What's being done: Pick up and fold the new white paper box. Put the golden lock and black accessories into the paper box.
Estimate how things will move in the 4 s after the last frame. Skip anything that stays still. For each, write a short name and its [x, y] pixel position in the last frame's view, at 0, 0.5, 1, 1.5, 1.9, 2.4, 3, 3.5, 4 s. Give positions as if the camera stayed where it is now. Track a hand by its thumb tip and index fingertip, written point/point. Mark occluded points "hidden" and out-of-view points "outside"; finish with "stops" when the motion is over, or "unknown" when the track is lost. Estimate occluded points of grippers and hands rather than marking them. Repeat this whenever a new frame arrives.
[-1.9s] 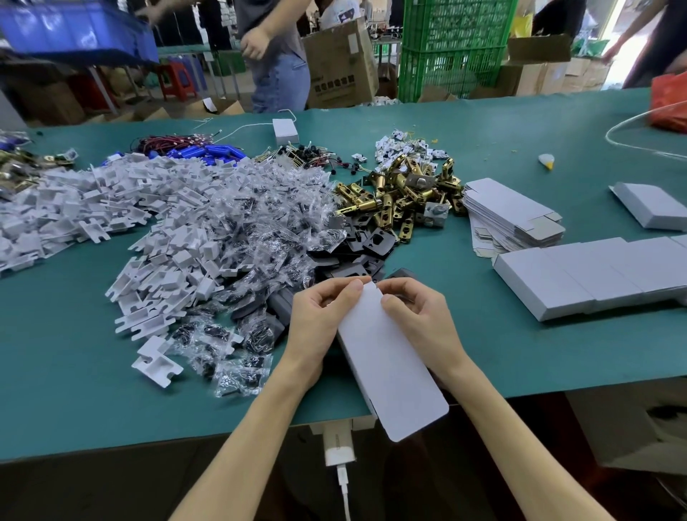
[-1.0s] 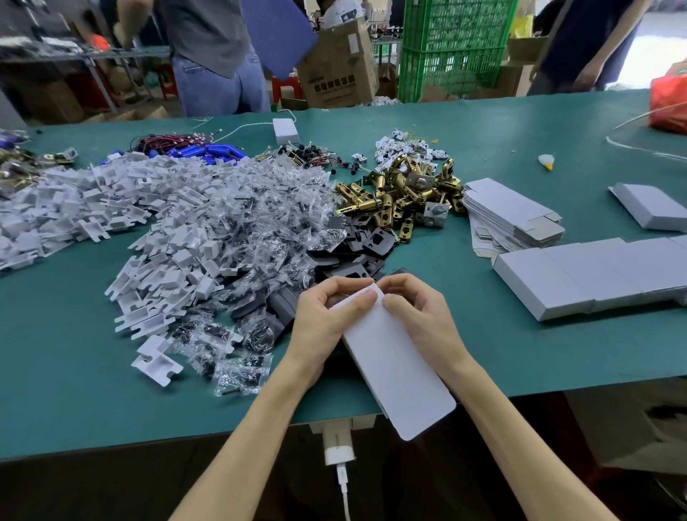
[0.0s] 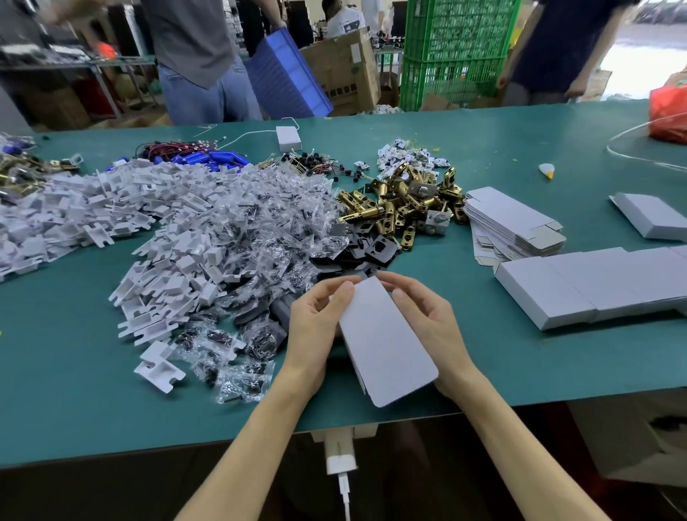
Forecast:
white paper box: [384, 341] [378, 307] [363, 269] [350, 291] stops
left hand: [350, 286]/[359, 283] [327, 271]/[360, 281] [336, 273]/[344, 267] [327, 296]/[328, 281] stops
right hand: [392, 291]/[378, 277] [374, 316]/[373, 286] [375, 303]/[374, 283] [381, 298]/[372, 288] [378, 299]/[374, 289] [395, 286]/[395, 272] [385, 229]/[380, 223] [390, 219]/[386, 214] [418, 171]/[421, 176]

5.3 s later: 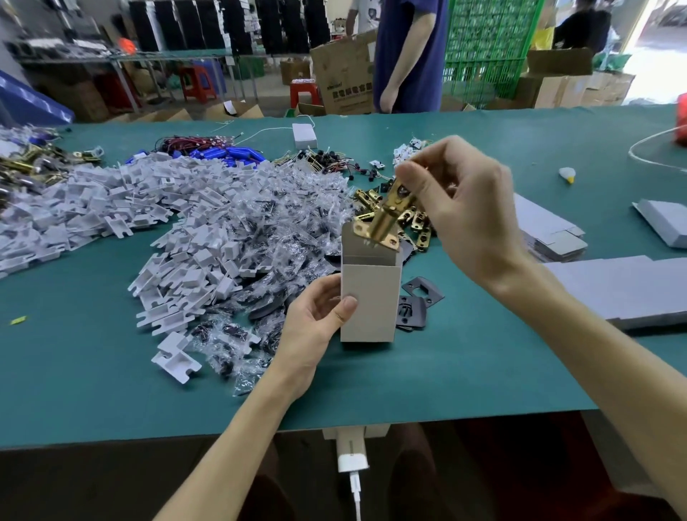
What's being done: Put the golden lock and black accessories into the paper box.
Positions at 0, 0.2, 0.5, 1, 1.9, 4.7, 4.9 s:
golden lock latch: [386, 215] [375, 243] [375, 257] hidden hidden hidden hidden
white plastic insert: hidden hidden hidden hidden hidden [236, 252] [274, 225]
left hand: [354, 297]/[350, 278] [356, 301]/[354, 282] [357, 302]/[355, 283] [357, 301]/[355, 283] [371, 310]/[367, 292] unknown
right hand: [399, 166]/[408, 173] [377, 209]/[386, 211] [362, 235]/[369, 237] [348, 252]/[357, 265] [351, 296]/[367, 293] [245, 265]/[240, 252] [281, 241]/[286, 220]

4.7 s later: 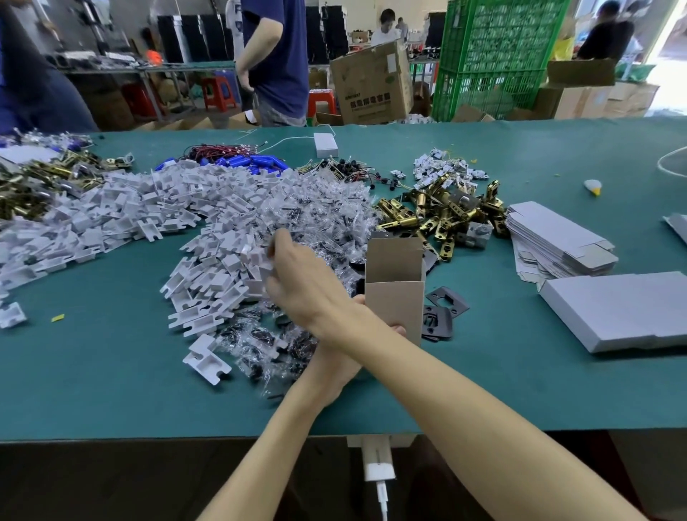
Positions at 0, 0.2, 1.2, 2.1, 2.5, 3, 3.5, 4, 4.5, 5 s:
white plastic insert: [268, 258] [308, 233] [415, 271] hidden hidden hidden hidden hidden hidden hidden
black strike plate: [436, 321] [436, 321] [436, 321] [436, 318] [447, 304] [436, 300] [441, 306] [439, 231] [388, 269] hidden
right hand: [276, 271]/[271, 258] [315, 248]/[320, 228] [413, 263]/[408, 260] [423, 319]/[433, 309] [434, 302]/[449, 287] [441, 300]/[445, 305] [446, 302]/[449, 295] [452, 234]/[453, 224] [396, 262]/[394, 257] [404, 274]/[392, 284]

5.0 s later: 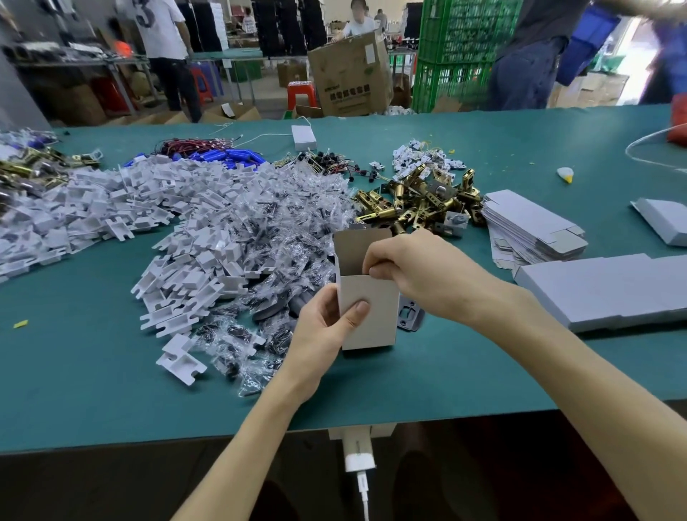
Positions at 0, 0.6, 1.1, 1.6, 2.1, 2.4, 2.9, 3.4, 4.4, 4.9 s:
right hand: [379, 265]/[368, 276] [371, 291]/[373, 283] [356, 302]/[383, 288] [351, 291]/[379, 275] [355, 295]/[380, 285] [353, 295]/[386, 286] [352, 298]/[370, 284] [351, 294]/[370, 288] [352, 295]/[381, 296] [348, 296]/[371, 298]

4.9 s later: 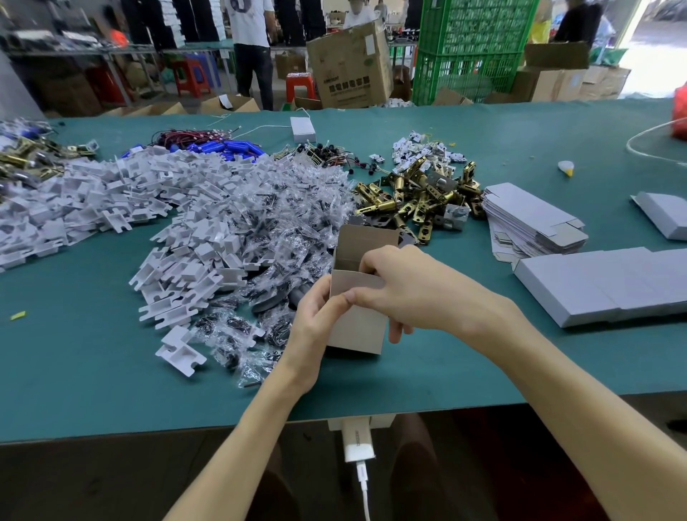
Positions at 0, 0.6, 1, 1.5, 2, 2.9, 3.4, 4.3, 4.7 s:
white paper box: [359, 299] [338, 293] [316, 288] [327, 294] [333, 295] [347, 297] [343, 298] [343, 297] [340, 294]
small clear bag of black screws: hidden hidden hidden hidden [371, 243] [339, 239] [350, 262] hidden hidden
left hand: [354, 292]/[362, 288] [336, 273]/[339, 269] [296, 264]/[308, 258] [317, 269]/[326, 260] [326, 271]/[332, 263] [370, 297]/[345, 273] [365, 291]/[347, 269] stops
right hand: [348, 288]/[371, 290] [382, 206]/[378, 213] [323, 287]/[313, 287] [334, 264]/[329, 276] [379, 236]/[374, 231] [353, 229]/[345, 219] [354, 252]/[346, 246] [364, 271]/[341, 276] [368, 265]/[350, 274]

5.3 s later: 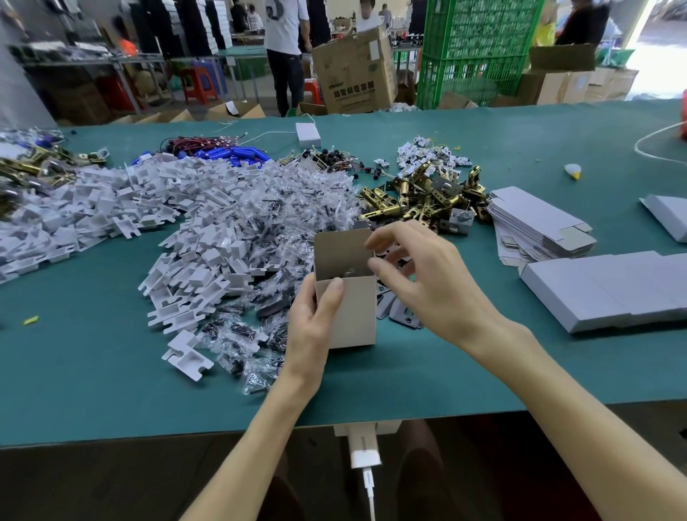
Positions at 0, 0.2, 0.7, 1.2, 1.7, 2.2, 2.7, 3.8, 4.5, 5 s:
left hand: [342, 277]/[346, 269] [325, 272]/[326, 249] [322, 272]/[312, 250] [320, 272]/[331, 269] [320, 271]/[330, 269] [318, 270]/[319, 254] [315, 271]/[326, 258] [325, 278]/[328, 267] [315, 263]/[328, 261] [317, 264]/[330, 259]
right hand: [373, 259]/[369, 249] [367, 276]/[366, 250] [369, 275]/[367, 251] [370, 273]/[363, 269] [362, 262]/[374, 215] [365, 260]/[359, 259] [372, 243]/[354, 263] [365, 267]/[353, 266] [370, 255]/[353, 260] [368, 258]/[353, 260]

